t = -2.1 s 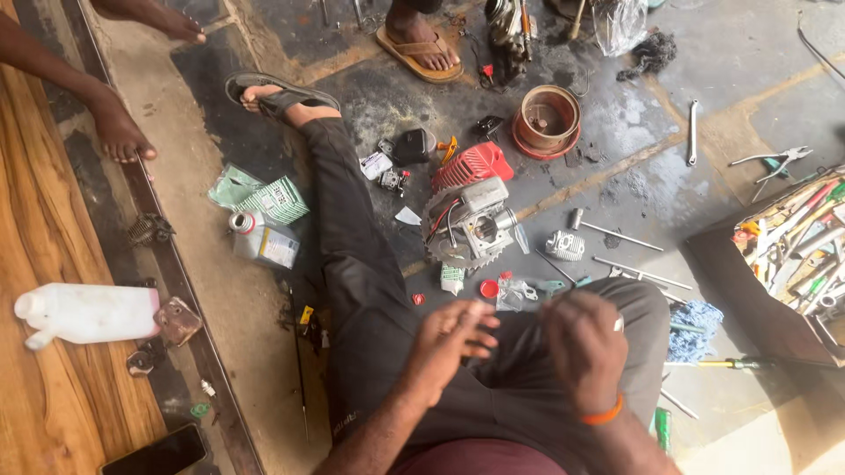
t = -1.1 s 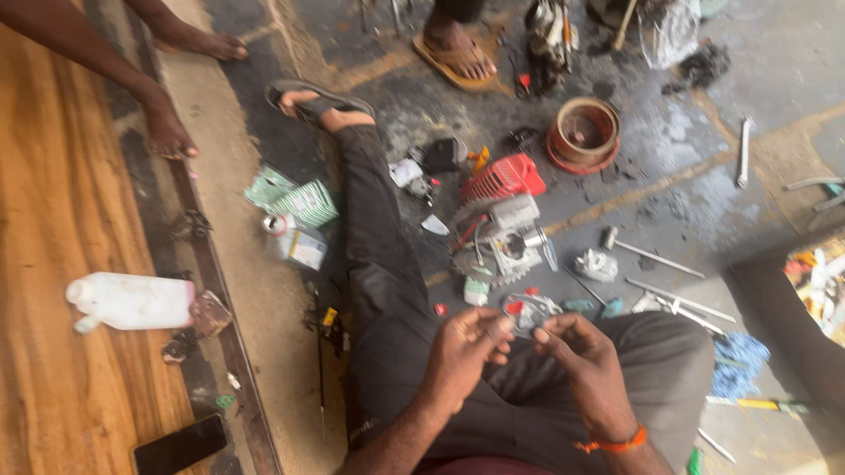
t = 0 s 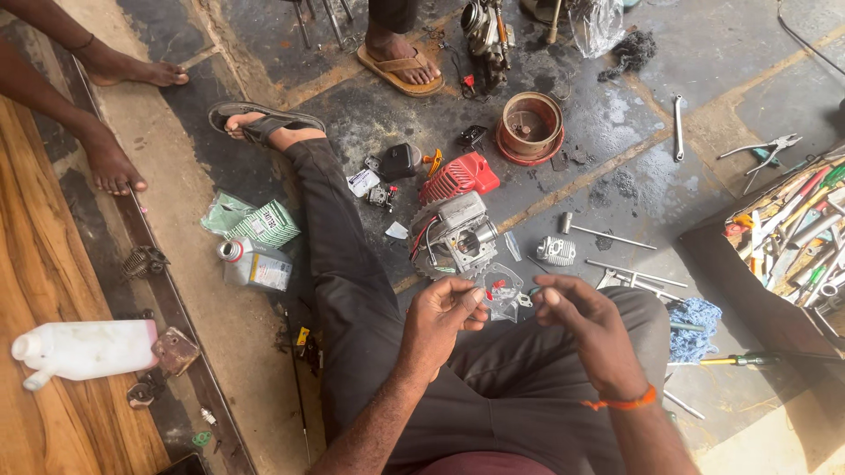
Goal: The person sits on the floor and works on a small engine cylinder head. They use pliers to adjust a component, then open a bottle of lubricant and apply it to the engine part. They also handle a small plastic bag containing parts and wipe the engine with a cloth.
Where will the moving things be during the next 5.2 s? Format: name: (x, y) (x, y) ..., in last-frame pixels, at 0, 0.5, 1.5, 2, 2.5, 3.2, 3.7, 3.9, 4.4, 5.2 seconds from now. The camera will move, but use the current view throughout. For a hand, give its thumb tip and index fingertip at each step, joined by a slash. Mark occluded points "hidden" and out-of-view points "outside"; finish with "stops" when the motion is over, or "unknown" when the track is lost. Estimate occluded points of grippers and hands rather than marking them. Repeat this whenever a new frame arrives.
thin grey gasket: (498, 290) (492, 291) (492, 283) (492, 238) (486, 241) (477, 245) (479, 255) (478, 256) (478, 259) (476, 263)
left hand: (476, 293)/(480, 291) (463, 285)/(475, 289) (472, 286)/(474, 287) (483, 243)/(484, 245) (470, 247)/(472, 250) (462, 248)/(458, 256) (462, 253)/(456, 262) (461, 254)/(455, 265) (463, 255)/(459, 264) (461, 252)/(462, 267)
right hand: (547, 299)/(536, 286) (520, 293)/(516, 291) (519, 285)/(515, 281) (517, 240)/(508, 234) (506, 239)/(499, 243) (499, 246)/(498, 248) (503, 248)/(506, 243) (504, 249)/(506, 243) (502, 253)/(505, 247) (489, 257)/(498, 251)

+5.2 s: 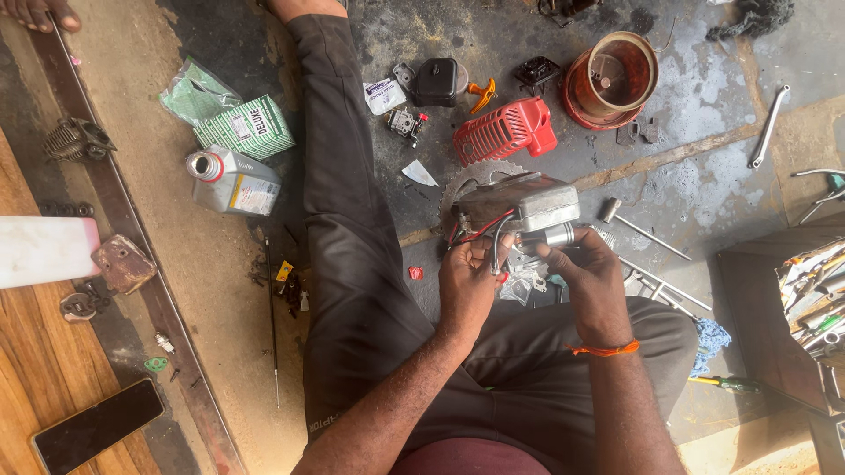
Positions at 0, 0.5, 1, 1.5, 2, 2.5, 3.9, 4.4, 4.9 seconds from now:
left hand: (512, 239)/(502, 251) (513, 240)/(502, 253) (513, 239)/(508, 249) (502, 241)/(502, 246) (513, 243)/(499, 244) (521, 254)/(498, 237) (521, 254)/(499, 239) (514, 235)/(497, 232) (515, 235)/(501, 225)
right hand: (541, 251)/(550, 245) (541, 254)/(551, 242) (541, 255)/(554, 245) (542, 252)/(554, 246) (544, 252)/(551, 245) (544, 252)/(551, 246) (542, 242)/(551, 231) (559, 245)/(550, 239) (547, 244)/(548, 238)

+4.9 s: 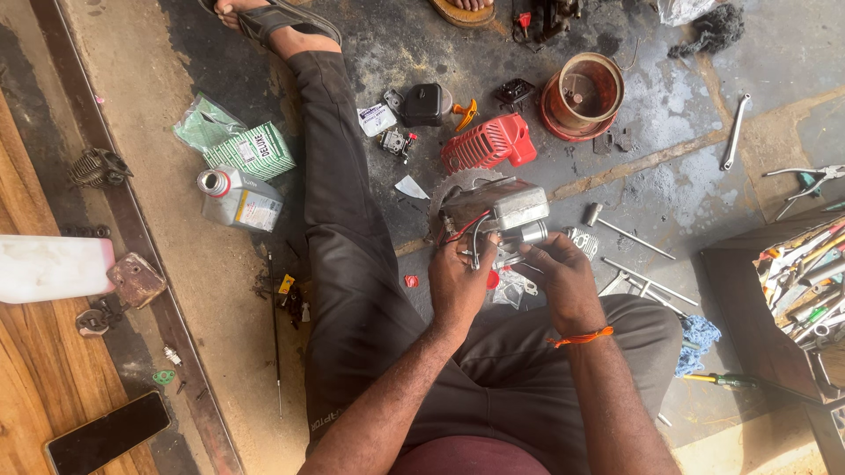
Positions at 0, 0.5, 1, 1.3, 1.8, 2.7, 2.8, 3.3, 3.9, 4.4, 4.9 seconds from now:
red bottle cap: hidden hidden (491, 280) (491, 280) (491, 280) (498, 276) (512, 279) (613, 241) (602, 227) (593, 260) (484, 284)
left hand: (497, 239)/(485, 232) (494, 234)/(481, 237) (392, 278)/(355, 252) (367, 289)/(306, 271) (367, 278)/(310, 267) (367, 274)/(313, 265) stops
right hand: (529, 248)/(530, 243) (530, 250)/(527, 245) (633, 343)/(678, 338) (641, 329)/(681, 339) (497, 291)/(503, 258) (497, 291)/(501, 264) (509, 291)/(519, 265) (598, 251)/(628, 206) (587, 243)/(620, 191) (580, 273)/(601, 237) (491, 293)/(489, 268)

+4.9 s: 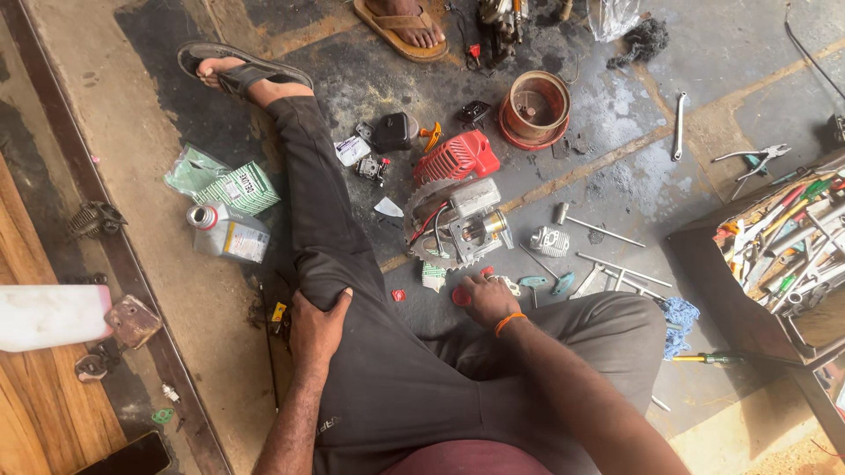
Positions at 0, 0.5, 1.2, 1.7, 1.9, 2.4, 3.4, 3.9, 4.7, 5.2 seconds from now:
right hand: (470, 306)/(464, 282) (529, 225)/(516, 221) (479, 249)/(489, 220) (498, 246)/(506, 211) (502, 242)/(506, 210) (511, 240)/(507, 208) (505, 235)/(513, 207) (510, 241)/(518, 209) (553, 223)/(552, 210) (483, 292)/(486, 278)

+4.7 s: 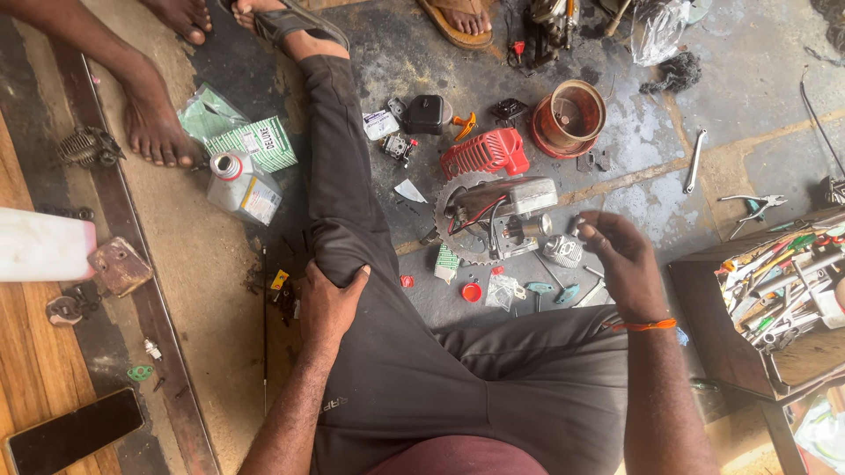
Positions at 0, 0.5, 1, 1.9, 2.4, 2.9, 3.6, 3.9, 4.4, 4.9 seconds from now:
black smartphone: (75, 430) (75, 430) (75, 430) (75, 430) (75, 430) (75, 430) (109, 391) (279, 398) (602, 413) (614, 441)
left hand: (366, 271)/(312, 263) (365, 268)/(308, 259) (371, 271)/(312, 262) (363, 265)/(304, 256) (356, 262)/(291, 253) (356, 263)/(288, 254) (100, 369)/(122, 404) (189, 178)/(209, 196) (595, 434)/(585, 434) (500, 363)/(478, 335)
right hand: (586, 232)/(584, 219) (491, 290)/(495, 276) (592, 290)/(604, 271) (653, 347)/(648, 343) unknown

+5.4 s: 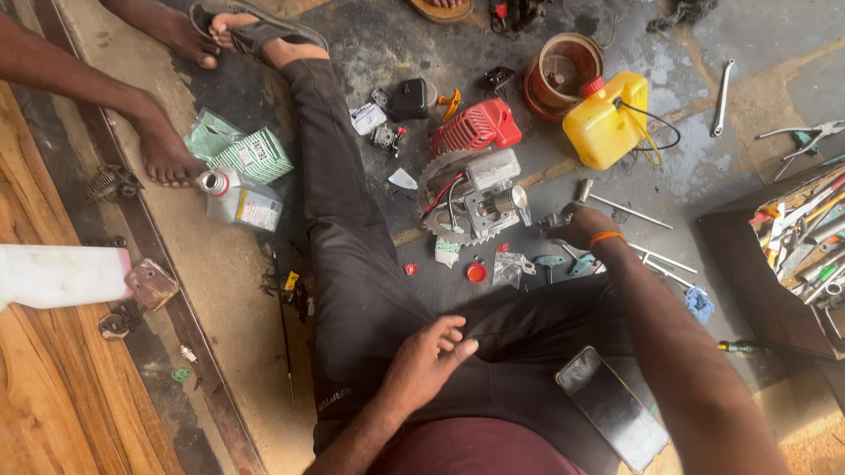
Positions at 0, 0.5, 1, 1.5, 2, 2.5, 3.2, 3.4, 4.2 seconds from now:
red bottle cap: (477, 272) (477, 272) (463, 289) (541, 293) (515, 415) (452, 411) (482, 405) (483, 409) (573, 323)
finned silver cylinder head: (560, 220) (445, 353) (410, 335) (443, 310) (486, 255) (495, 255) (502, 269) (502, 274) (475, 279)
left hand: (475, 346)/(461, 322) (433, 320)/(451, 317) (382, 316)/(408, 314) (426, 296)/(443, 276) (450, 231)/(481, 222) (463, 230)/(486, 220) (482, 241)/(505, 247) (475, 239)/(506, 260) (427, 267)/(492, 204)
right hand: (544, 236)/(561, 214) (497, 278)/(493, 246) (477, 293)/(470, 274) (557, 295)/(551, 257) (552, 321)/(567, 251) (535, 304)/(543, 246) (552, 306)/(559, 247) (554, 303)/(558, 250) (588, 293)/(612, 227)

